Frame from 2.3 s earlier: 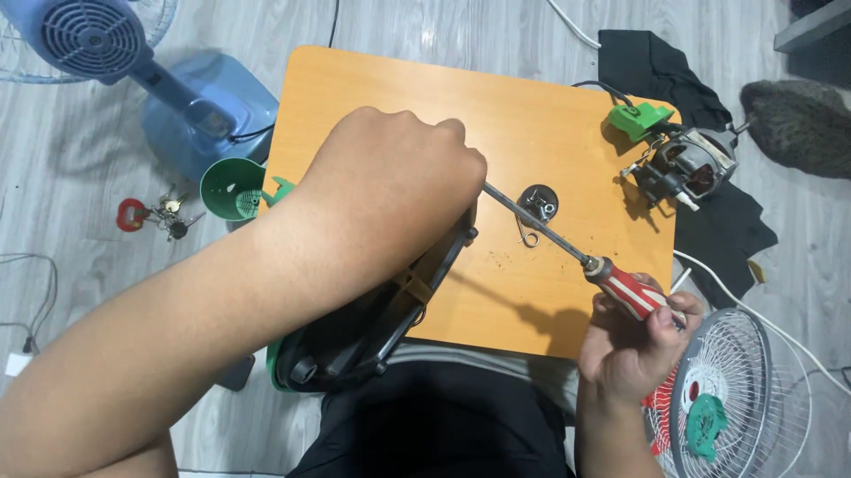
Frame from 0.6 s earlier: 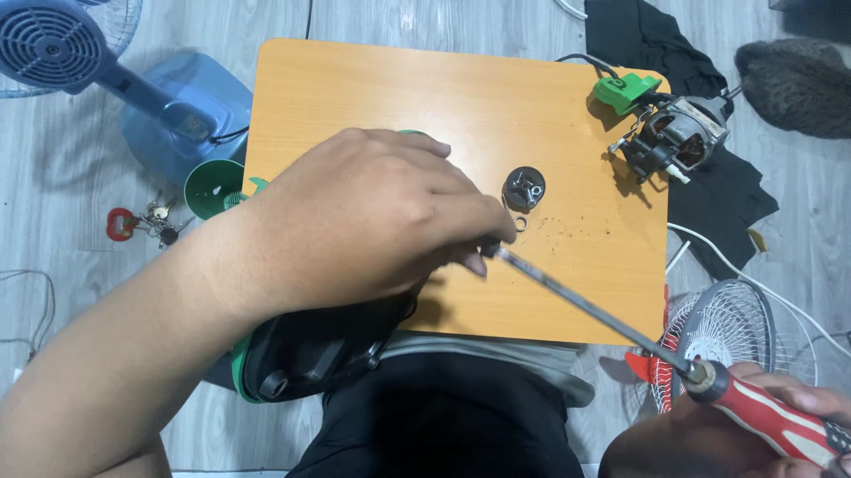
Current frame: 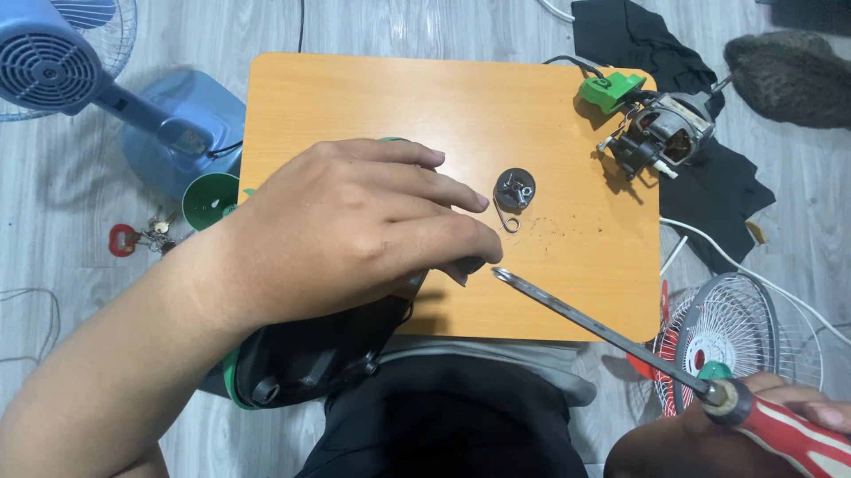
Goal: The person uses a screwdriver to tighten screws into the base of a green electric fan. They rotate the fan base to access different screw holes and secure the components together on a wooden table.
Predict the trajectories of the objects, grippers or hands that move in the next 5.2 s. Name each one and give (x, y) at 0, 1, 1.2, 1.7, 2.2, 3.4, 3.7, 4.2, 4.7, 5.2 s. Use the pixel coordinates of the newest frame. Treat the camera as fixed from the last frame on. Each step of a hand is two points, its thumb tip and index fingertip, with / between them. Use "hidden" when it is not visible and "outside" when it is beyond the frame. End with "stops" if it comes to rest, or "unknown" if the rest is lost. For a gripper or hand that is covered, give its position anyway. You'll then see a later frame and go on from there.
red and white flag-pattern screwdriver: (718, 397) (683, 426) (677, 415) (677, 349) (672, 308) (652, 313) (634, 284) (598, 278) (614, 296) (584, 296)
green and black fan base: (332, 332) (333, 335) (334, 334) (339, 332) (341, 345) (343, 350) (344, 350) (350, 345) (343, 353) (345, 356)
left hand: (466, 274)/(483, 238) (460, 283)/(487, 245) (449, 282)/(481, 246) (450, 254)/(473, 234) (466, 253)/(492, 229) (482, 221)/(474, 214) (477, 215)/(482, 193) (451, 227)/(466, 184) (477, 272)/(482, 245) (496, 312)/(497, 269)
right hand: (761, 440)/(827, 409) (740, 465)/(756, 432) (767, 461)/(752, 427) (756, 436)/(785, 363) (757, 365)/(812, 342) (721, 365)/(780, 356) (696, 321)/(734, 302) (651, 309)/(668, 290) (662, 326)/(684, 305) (627, 320)/(639, 298)

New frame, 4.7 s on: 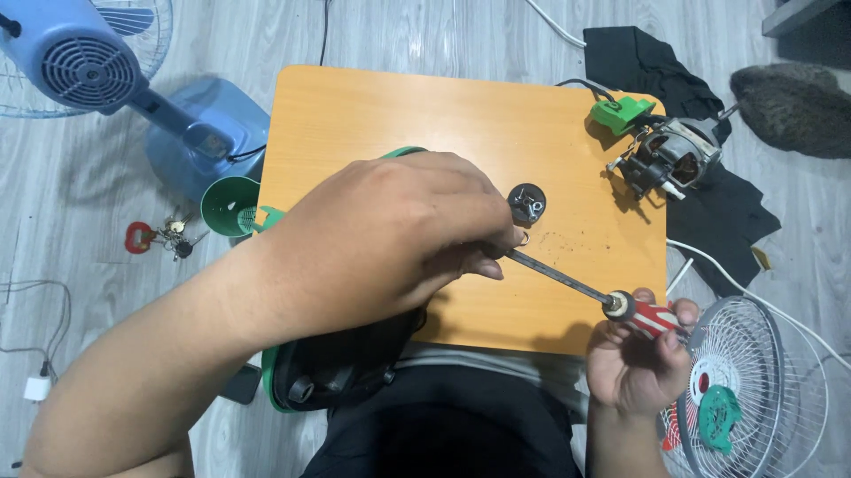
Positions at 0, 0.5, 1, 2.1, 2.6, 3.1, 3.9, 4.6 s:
red and white flag-pattern screwdriver: (616, 305) (588, 306) (597, 305) (581, 263) (584, 260) (603, 275) (629, 319) (613, 282)
green and black fan base: (359, 339) (362, 340) (362, 336) (368, 281) (366, 284) (370, 300) (361, 318) (360, 311)
screw with black rubber foot: hidden (471, 250) (472, 240) (458, 191) (456, 189) (468, 201) (465, 228) (472, 207)
left hand: (487, 268)/(492, 242) (504, 304)/(505, 263) (507, 299)/(515, 252) (372, 221)/(426, 133) (383, 223)/(429, 151) (446, 210)/(445, 182) (438, 212)/(427, 204) (442, 219)/(426, 206)
right hand: (663, 336)/(684, 315) (629, 329)/(640, 308) (638, 331)/(651, 311) (638, 298)/(665, 280) (646, 294)/(673, 277) (666, 312)/(692, 291) (695, 376)/(760, 376) (678, 326)/(720, 308)

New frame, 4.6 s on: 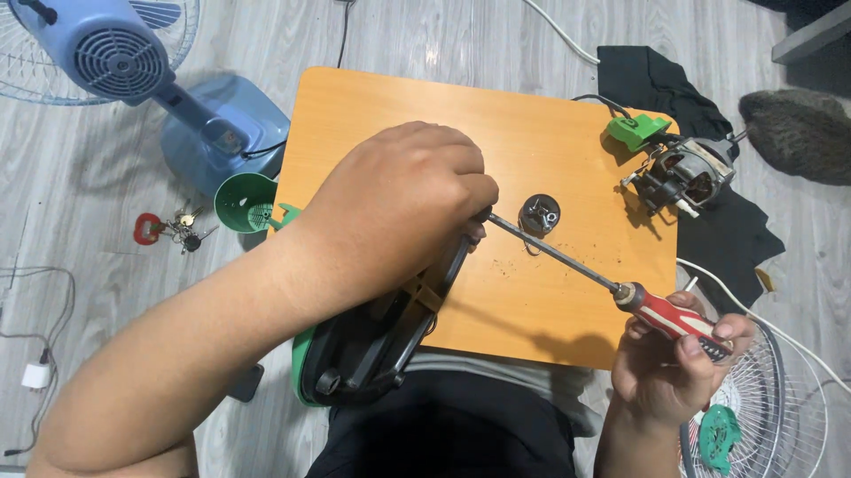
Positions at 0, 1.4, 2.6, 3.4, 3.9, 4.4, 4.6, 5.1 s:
red and white flag-pattern screwdriver: (625, 293) (618, 294) (624, 252) (606, 232) stops
green and black fan base: (386, 308) (389, 305) (411, 284) (401, 261) (403, 261) (391, 264) (386, 267) (384, 268)
screw with black rubber foot: (484, 214) (484, 211) (562, 284) (553, 279) (511, 233) (464, 179) stops
left hand: (469, 223)/(456, 209) (479, 226)/(475, 205) (449, 215)/(467, 159) (384, 251)/(433, 154) (390, 253)/(438, 156) (390, 250)/(432, 158) stops
right hand: (685, 340)/(727, 324) (669, 337)/(704, 324) (634, 302)/(658, 312) (550, 283)/(553, 275) (507, 236)/(524, 217) (460, 186)/(477, 168) stops

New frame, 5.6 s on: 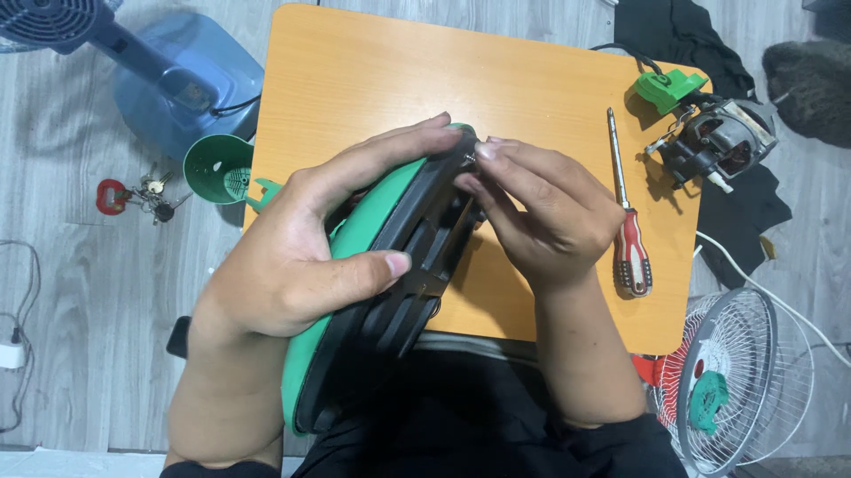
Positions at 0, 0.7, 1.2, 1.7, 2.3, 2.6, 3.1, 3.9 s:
red and white flag-pattern screwdriver: (626, 212) (626, 212) (626, 212) (626, 212) (626, 212) (626, 212) (630, 211) (676, 268)
green and black fan base: (383, 292) (378, 297) (388, 307) (400, 309) (395, 310) (382, 315) (386, 314) (400, 313)
screw with black rubber foot: (472, 158) (479, 166) (483, 171) (481, 172) (469, 168) hidden hidden hidden
left hand: (402, 274)/(448, 145) (394, 287)/(449, 152) (429, 224)/(465, 117) (444, 179)/(452, 159) (433, 178)/(415, 163) (439, 182)/(416, 168) (441, 183)/(424, 168) (466, 180)/(439, 172)
right hand: (465, 171)/(486, 153) (445, 187)/(475, 154) (458, 190)/(470, 145) (472, 174)/(486, 169) (476, 205)/(467, 159) (572, 255)/(593, 229) (642, 275)/(665, 255) (789, 349)/(844, 337)

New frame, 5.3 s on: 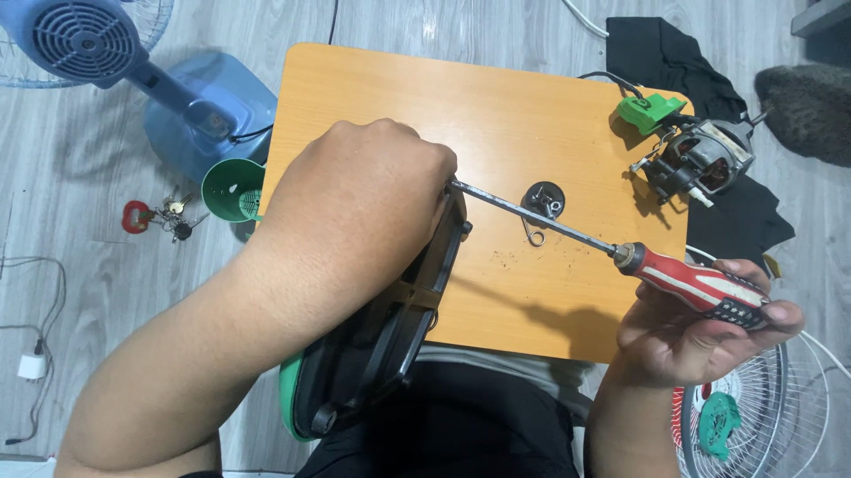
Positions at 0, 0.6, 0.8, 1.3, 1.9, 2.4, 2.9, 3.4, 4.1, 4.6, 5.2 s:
red and white flag-pattern screwdriver: (625, 256) (653, 246) (651, 242) (637, 225) (628, 218) (651, 260) (648, 256) (640, 249) (646, 249) stops
right hand: (730, 324)/(772, 310) (782, 326)/(841, 277) (773, 312)/(836, 275) (752, 269)/(797, 235) (739, 261)/(778, 226) (770, 385)/(827, 307) (755, 342)/(847, 298) (760, 320)/(801, 263) (785, 356)/outside (795, 308)/(842, 263) (771, 335)/outside

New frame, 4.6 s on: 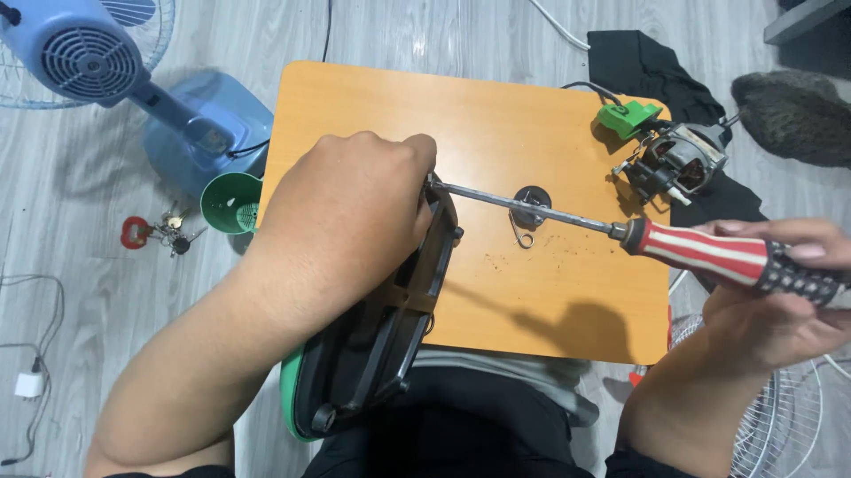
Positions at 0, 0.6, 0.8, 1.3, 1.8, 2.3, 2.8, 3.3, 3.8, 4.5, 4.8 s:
red and white flag-pattern screwdriver: (629, 234) (627, 238) (631, 244) (633, 250) (634, 233) (626, 239) (623, 233) (616, 236) (617, 221) (625, 235) (621, 229)
green and black fan base: (372, 313) (365, 316) (366, 319) (368, 316) (370, 322) (370, 319) (370, 320) (371, 317) (374, 318) (379, 329) (380, 330)
left hand: (414, 200)/(393, 187) (414, 198)/(389, 191) (417, 206)/(390, 200) (412, 202)/(392, 197) (409, 198)/(392, 200) (410, 201)/(392, 194) (408, 200)/(391, 198) (402, 199)/(391, 194) (401, 196)/(391, 197) stops
right hand: (770, 297)/(809, 252) (748, 323)/(827, 262) (746, 319)/(834, 238) (740, 340)/(828, 286) (769, 304)/(804, 237) (745, 318)/(836, 244) (724, 293)/(821, 248) (752, 314)/(823, 273) (749, 297)/(805, 235) (755, 301)/(847, 254) (776, 291)/(805, 231)

